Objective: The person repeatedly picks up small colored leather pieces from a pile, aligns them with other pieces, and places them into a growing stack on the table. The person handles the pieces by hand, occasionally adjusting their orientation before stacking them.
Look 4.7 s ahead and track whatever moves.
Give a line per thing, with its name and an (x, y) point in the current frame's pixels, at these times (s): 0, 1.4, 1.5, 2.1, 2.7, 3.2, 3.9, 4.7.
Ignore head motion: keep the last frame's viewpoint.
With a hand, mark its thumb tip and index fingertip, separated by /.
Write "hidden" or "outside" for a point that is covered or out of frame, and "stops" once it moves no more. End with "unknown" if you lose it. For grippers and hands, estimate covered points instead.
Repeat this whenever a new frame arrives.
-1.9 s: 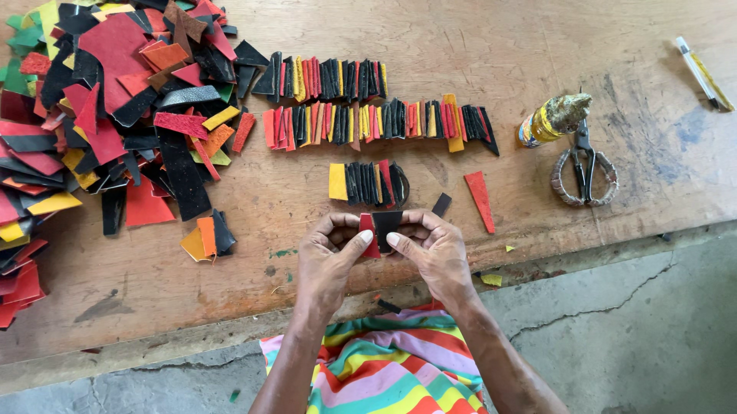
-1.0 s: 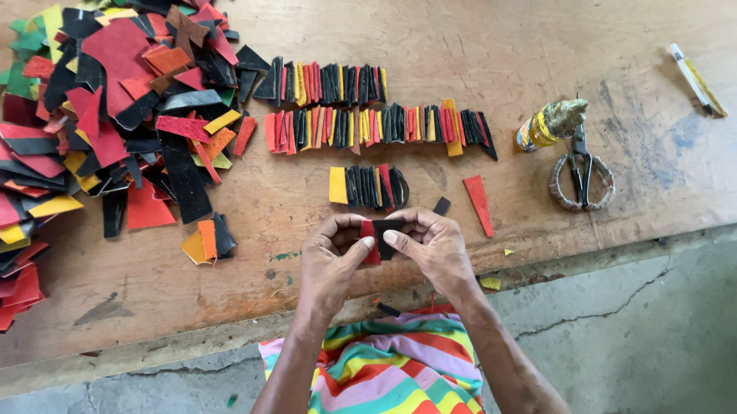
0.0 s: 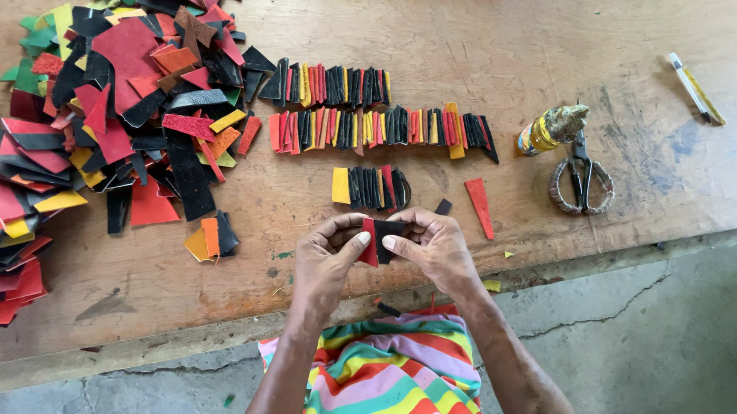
red and black leather piece: (380, 239) (378, 223) (371, 223) (376, 227) (374, 235) (377, 237) stops
right hand: (388, 240)/(388, 224) (394, 229)/(408, 194) (399, 230)/(419, 198) (388, 243)/(391, 221) (388, 244)/(384, 219) (385, 228)/(386, 206) (385, 232)/(385, 208) (380, 239)/(384, 216)

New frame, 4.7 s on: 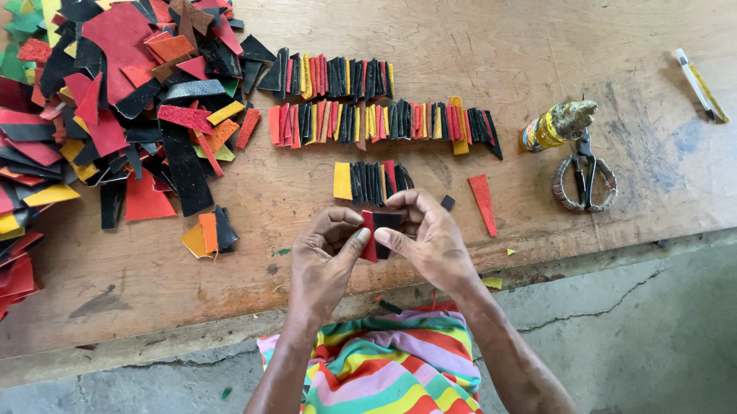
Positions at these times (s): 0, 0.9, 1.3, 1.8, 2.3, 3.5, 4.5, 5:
red and black leather piece: (381, 233) (379, 233) (378, 232) (378, 230) (375, 223) (372, 216) (380, 230) (382, 229)
left hand: (366, 231)/(360, 222) (366, 238)/(362, 218) (366, 236)/(360, 218) (369, 236)/(364, 217) (367, 239)/(360, 209) (366, 239)/(337, 194) (359, 233)/(369, 225) (364, 235)/(369, 223)
right hand: (382, 234)/(387, 210) (382, 240)/(377, 218) (380, 239)/(376, 215) (380, 238)/(378, 213) (383, 242)/(380, 209) (379, 235)/(382, 208) (385, 230)/(379, 230) (382, 230)/(379, 226)

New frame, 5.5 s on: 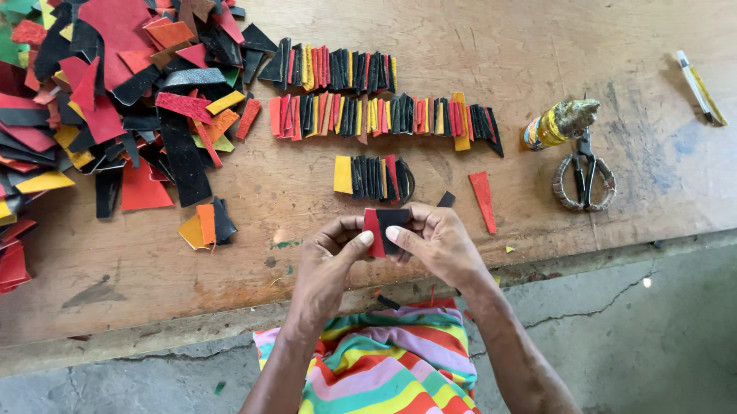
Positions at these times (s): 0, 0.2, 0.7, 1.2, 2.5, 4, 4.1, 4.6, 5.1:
red and black leather piece: (386, 230) (387, 235) (385, 239) (384, 241) (375, 221) (366, 246) (370, 249) (371, 251) (367, 256)
left hand: (369, 237)/(373, 225) (370, 235)/(373, 228) (372, 233)/(375, 222) (369, 235)/(375, 224) (371, 231)/(362, 203) (347, 225)/(341, 202) (354, 238)/(346, 205) (365, 240)/(349, 199) (360, 235)/(355, 209)
right hand: (392, 229)/(386, 229) (391, 229)/(386, 234) (385, 231)/(379, 230) (392, 228)/(384, 238) (386, 241)/(382, 240) (373, 261)/(366, 267) (373, 249)/(368, 264) (370, 267)/(359, 257) (363, 276)/(369, 282)

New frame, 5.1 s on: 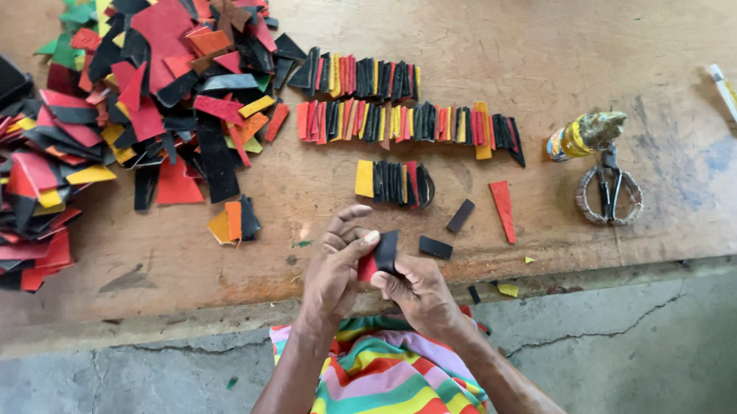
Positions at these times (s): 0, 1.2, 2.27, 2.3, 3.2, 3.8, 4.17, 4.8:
red and black leather piece: (378, 256) (275, 249) (277, 252) (277, 253) (264, 253) (255, 253) stops
orange and black leather piece: (241, 220) (241, 220) (241, 220) (241, 220) (273, 226) (281, 225) (283, 245) (395, 239)
left hand: (371, 236)/(366, 211) (294, 242)/(262, 219) (298, 243)/(274, 228) (299, 244)/(274, 229) (311, 252)/(282, 219) (311, 244)/(298, 219) (320, 247)/(308, 235) (387, 245)/(386, 238)
right hand: (373, 276)/(379, 282) (317, 272)/(315, 253) (475, 237)/(477, 227) (466, 241)/(466, 228) (449, 246)/(450, 238) (406, 250)/(410, 242) (332, 267)/(333, 268) (431, 279)/(432, 255)

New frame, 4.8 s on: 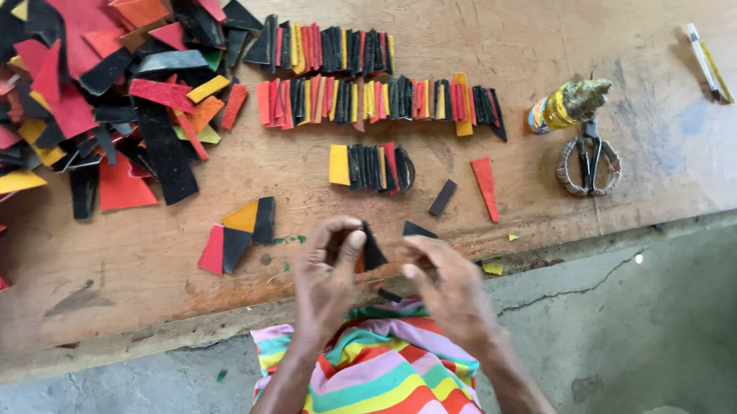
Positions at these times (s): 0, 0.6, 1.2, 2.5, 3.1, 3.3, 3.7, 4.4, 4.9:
orange and black leather piece: (368, 250) (433, 244) (334, 240) (326, 240) (322, 235) (322, 237) (328, 247) (185, 250) hidden
small yellow-green scrap: (493, 269) (487, 262) (376, 261) (366, 251) (343, 239) (355, 250) (369, 234) (341, 239) (290, 236)
left hand: (361, 237)/(360, 230) (433, 243)/(430, 227) (324, 252)/(323, 228) (323, 258)/(310, 226) (325, 261)/(313, 225) (324, 262)/(312, 226) (319, 264)/(319, 231) (203, 252)/(170, 226) (264, 245)/(245, 218)
right hand: (409, 271)/(409, 245) (494, 284)/(498, 261) (381, 268)/(386, 261) (356, 243)/(353, 235) (338, 240)/(339, 231) (349, 252)/(353, 243) (360, 235)/(366, 228) (333, 245)/(333, 238) (281, 239)/(285, 231)

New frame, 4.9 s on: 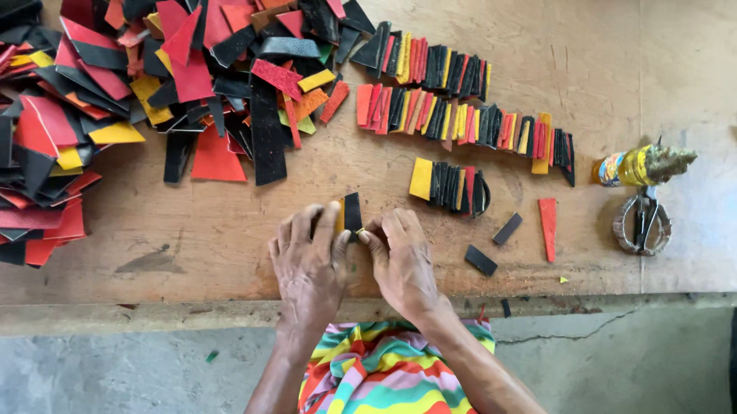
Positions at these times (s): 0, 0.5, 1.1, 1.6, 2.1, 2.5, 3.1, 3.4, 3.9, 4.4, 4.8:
red and black leather piece: (289, 240) (289, 240) (289, 240) (289, 240) (282, 245) (280, 213) (285, 212) (288, 211) stops
orange and black leather piece: hidden hidden hidden (301, 242) (306, 241) (278, 221) (315, 207) stops
yellow and black leather piece: (347, 213) (333, 215) (330, 216) (325, 224) stops
small yellow-green scrap: (360, 232) (359, 228) (374, 219) (387, 211) (340, 245) (359, 257) (462, 242) (509, 236) (529, 249) (550, 262) (550, 262)
black rectangular leather piece: (480, 260) (480, 260) (480, 260) (480, 260) (480, 260) (480, 260) (480, 260) (480, 260) (480, 260) (460, 244) (459, 241)
left hand: (347, 238)/(336, 209) (340, 241)/(336, 219) (344, 246)/(341, 223) (300, 243)/(281, 201) (304, 254)/(295, 217) (276, 220)/(278, 199) (307, 231)/(302, 172) (344, 215)/(345, 174) (462, 247)/(465, 224) (429, 255)/(461, 219) (442, 240)/(439, 204)
right hand: (364, 236)/(371, 230) (364, 230)/(374, 227) (353, 212)/(361, 208) (388, 212)/(397, 210) (344, 247)/(349, 238) (360, 257)/(368, 250) (414, 253)/(415, 241) (504, 234)/(512, 218) (526, 244)/(531, 229) (533, 239)/(530, 227) (625, 270)/(552, 224)

